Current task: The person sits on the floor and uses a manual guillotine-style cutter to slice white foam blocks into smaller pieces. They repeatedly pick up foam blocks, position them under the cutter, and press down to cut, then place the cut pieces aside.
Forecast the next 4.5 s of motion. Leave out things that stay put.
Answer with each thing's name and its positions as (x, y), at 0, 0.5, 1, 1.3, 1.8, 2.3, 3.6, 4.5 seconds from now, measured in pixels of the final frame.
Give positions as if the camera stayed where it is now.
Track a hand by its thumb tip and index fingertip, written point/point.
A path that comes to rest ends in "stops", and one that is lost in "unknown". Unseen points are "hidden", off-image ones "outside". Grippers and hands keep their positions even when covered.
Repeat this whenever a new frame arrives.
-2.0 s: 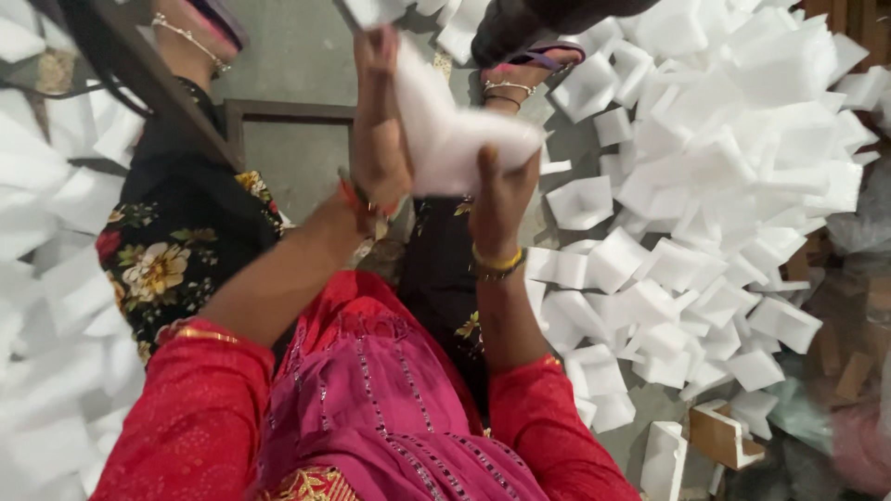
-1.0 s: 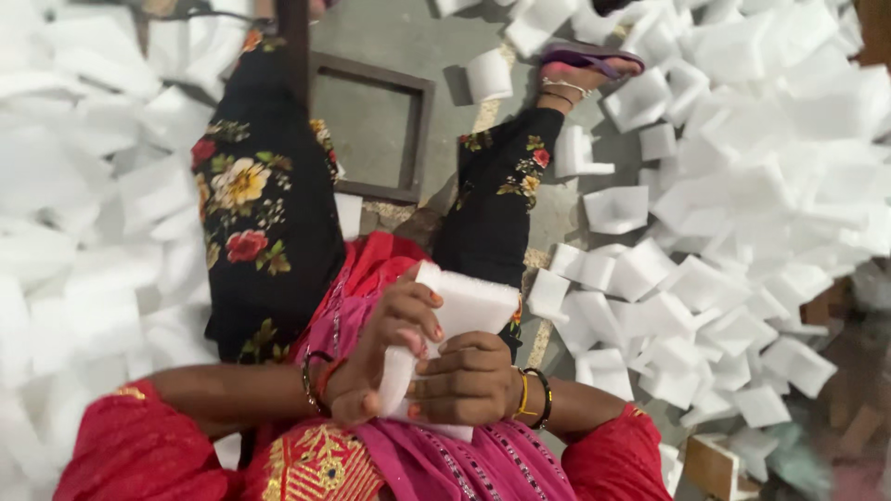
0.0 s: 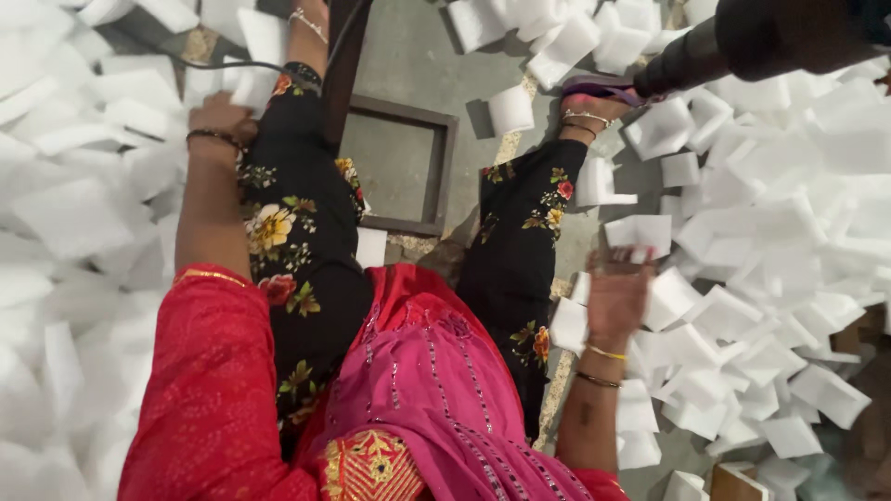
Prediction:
white L-shaped foam piece: hidden (397, 246) (526, 219) (510, 226) (521, 241) (468, 271) (609, 136) (605, 226)
flat white foam square: (370, 248) hidden hidden hidden (448, 191) (418, 271) (567, 122) (532, 218)
left hand: (242, 105)/(247, 92) (363, 287)/(378, 263) (417, 256)/(425, 248) (406, 254)/(412, 248) (449, 214)/(431, 190) (434, 244)/(444, 234) (571, 65)/(619, 54) (576, 212)/(583, 158)
right hand: (654, 261)/(642, 249) (439, 285)/(449, 238) (542, 239)/(532, 225) (543, 236)/(521, 226) (551, 249)/(536, 235) (455, 298)/(526, 253) (619, 146)/(640, 111) (575, 251)/(649, 211)

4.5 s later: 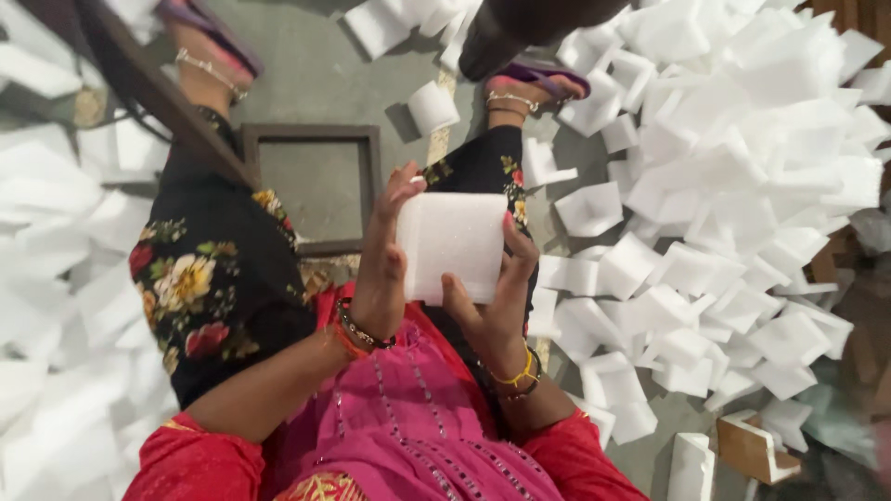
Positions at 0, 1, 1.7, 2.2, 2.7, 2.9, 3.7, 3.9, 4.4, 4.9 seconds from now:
white L-shaped foam piece: (457, 246) (381, 302) (446, 220) (479, 121) (418, 280) (382, 337) (322, 318) (339, 320) hidden hidden
flat white foam square: (408, 244) (335, 305) (398, 236) (445, 85) (368, 277) (336, 331) hidden hidden hidden hidden
left hand: (392, 249)/(415, 181) (364, 328)/(331, 252) (351, 216)/(393, 166) (425, 41)/(461, 22) (377, 316)/(376, 260) (362, 375)/(337, 321) (306, 332)/(291, 296) (328, 317)/(309, 290) (23, 293)/(18, 288) unknown
right hand: (444, 274)/(510, 217) (375, 344)/(432, 267) (442, 244)/(492, 183) (496, 121)/(499, 91) (411, 330)/(474, 279) (379, 395)/(433, 337) (317, 364)/(348, 284) (339, 349)/(367, 275) (730, 284)/(726, 250) (443, 258)/(435, 244)

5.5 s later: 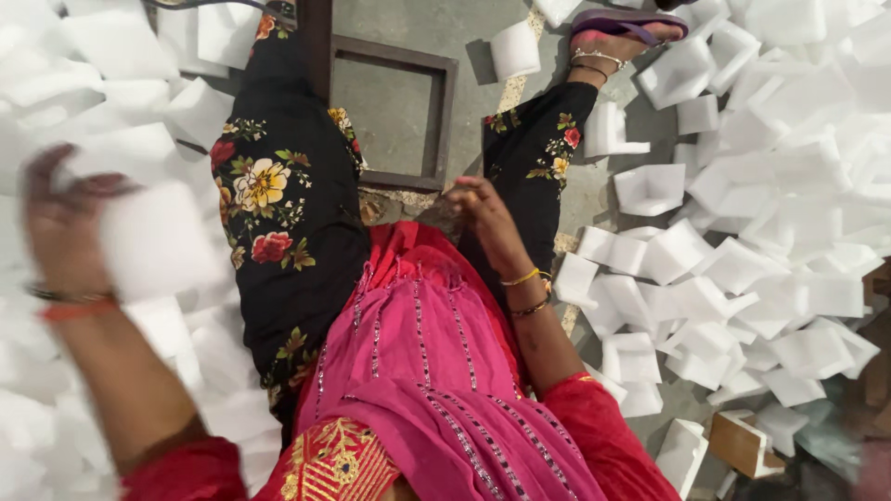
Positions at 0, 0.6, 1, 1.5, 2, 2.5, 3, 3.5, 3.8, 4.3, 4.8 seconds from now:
flat white foam square: (157, 239) (435, 229) (443, 210) (433, 203) (403, 219) (436, 215) (462, 195) outside outside (510, 184) (499, 218)
white L-shaped foam piece: hidden (107, 32) (180, 124) (425, 241) (453, 215) (492, 221) (506, 212) (636, 54) (661, 73) (552, 221) (549, 245)
left hand: (111, 179)/(90, 146) (145, 88)/(124, 40) (157, 114)/(151, 95) (410, 239)/(407, 225) (371, 198)/(402, 173) (439, 207)/(439, 154) (463, 189)/(472, 137) outside outside (522, 247)/(523, 155) (512, 294)/(496, 160)
right hand: (467, 194)/(454, 180) (455, 223)/(455, 205) (471, 214)/(471, 195) (496, 243)/(502, 200) (447, 253)/(489, 210) (463, 264)/(551, 201) (478, 255)/(559, 195) (684, 43)/outside (707, 79)/(728, 7) (520, 274)/(603, 201) (526, 320)/(622, 222)

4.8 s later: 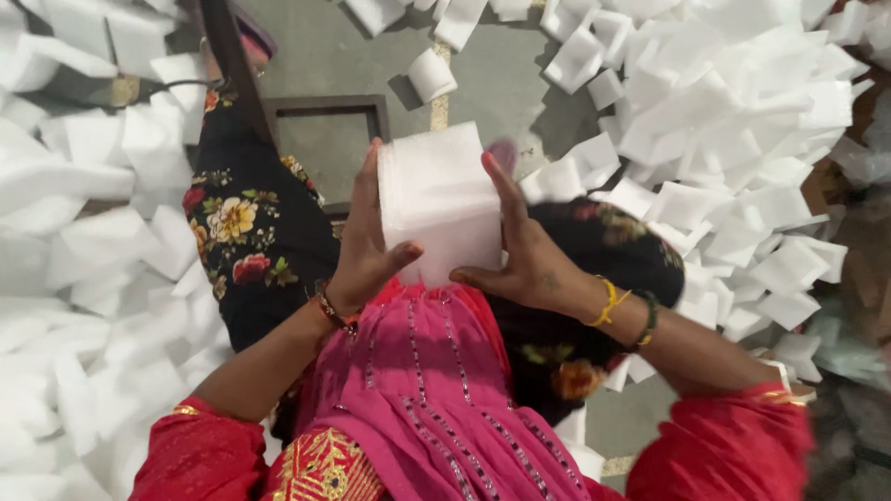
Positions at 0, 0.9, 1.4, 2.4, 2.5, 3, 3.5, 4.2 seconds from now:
flat white foam square: (388, 195) (413, 91) outside hidden hidden hidden hidden hidden
white L-shaped foam piece: (443, 202) (459, 86) outside (422, 229) (387, 236) (420, 183) hidden hidden
white L-shaped foam piece: hidden hidden hidden hidden hidden hidden (72, 161) (311, 233)
left hand: (420, 253)/(376, 152) (361, 45)/(419, 38) outside (414, 285)/(376, 237) (380, 288)/(342, 242) (220, 240)/(206, 218) (98, 161)/(39, 149) (262, 240)/(264, 224)
right hand: (455, 280)/(490, 157) (465, 73)/(484, 25) outside (468, 277)/(413, 267) (426, 293)/(386, 273) (463, 198)/(439, 135) (793, 189)/(760, 173) (338, 289)/(311, 256)

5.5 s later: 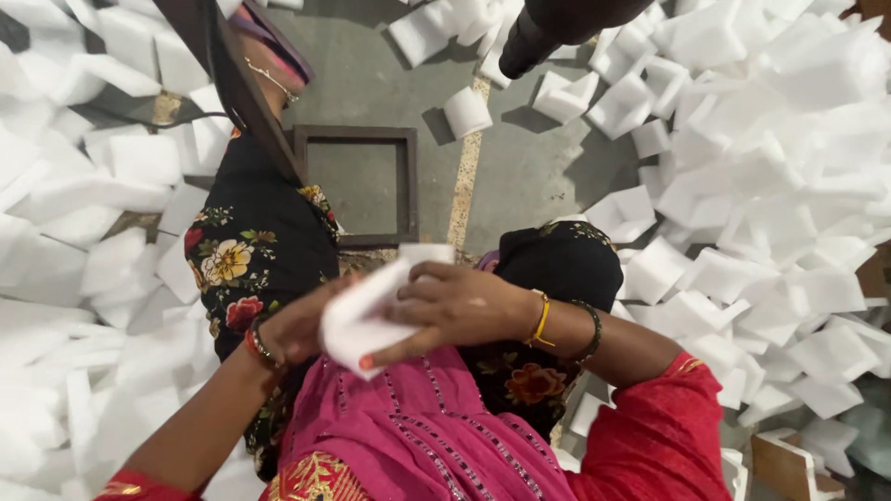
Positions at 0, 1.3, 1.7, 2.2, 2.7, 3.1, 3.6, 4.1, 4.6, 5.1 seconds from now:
white L-shaped foam piece: (373, 313) (427, 242) (493, 150) (512, 116) (457, 220) (452, 211) (444, 213) (471, 171) (517, 52) (469, 138)
flat white foam square: (425, 255) (380, 190) (445, 126) (464, 71) (423, 163) hidden hidden hidden (485, 37) hidden
left hand: (352, 278)/(382, 278) (360, 246)/(364, 181) (401, 105)/(446, 82) (427, 37)/(475, 2) (412, 224)/(404, 164) (431, 300)/(376, 196) (413, 235)/(391, 173) (420, 177)/(419, 144) (463, 6)/(498, 2) (420, 161)/(418, 121)
right hand: (414, 321)/(366, 364) (425, 300)/(480, 193) (502, 156)/(520, 107) (537, 100)/(550, 53) (451, 256)/(498, 170) (456, 254)/(483, 154) (442, 264)/(479, 166) (472, 179)/(510, 108) (539, 17)/outside (469, 173)/(500, 124)

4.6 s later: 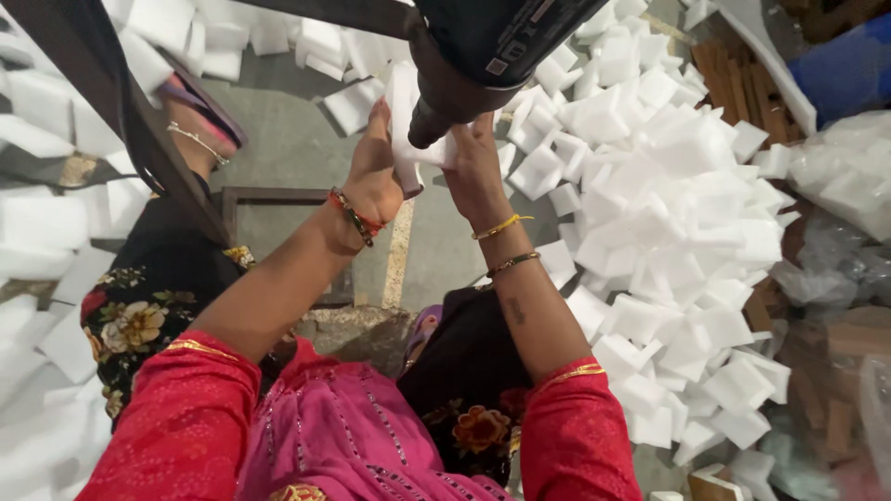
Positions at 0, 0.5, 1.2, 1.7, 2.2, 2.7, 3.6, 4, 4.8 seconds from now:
white L-shaped foam piece: (434, 139) (390, 228) (372, 269) (392, 301) (358, 309) (454, 289) hidden hidden hidden
white L-shaped foam piece: hidden hidden hidden hidden hidden hidden outside (193, 312) (297, 371)
left hand: (380, 99)/(414, 93) (341, 253)/(339, 209) (396, 335)/(318, 265) (392, 360)/(335, 282) (343, 373)/(333, 274) (57, 284)/(66, 272) outside (187, 349)/(165, 343) (281, 358)/(234, 317)
right hand: (450, 113)/(465, 77) (391, 262)/(419, 216) (420, 341)/(419, 278) (438, 339)/(409, 273) (405, 325)/(353, 280) (487, 283)/(483, 262) (491, 259)/(489, 242) (372, 316)/(367, 293) (338, 386)/(324, 349)

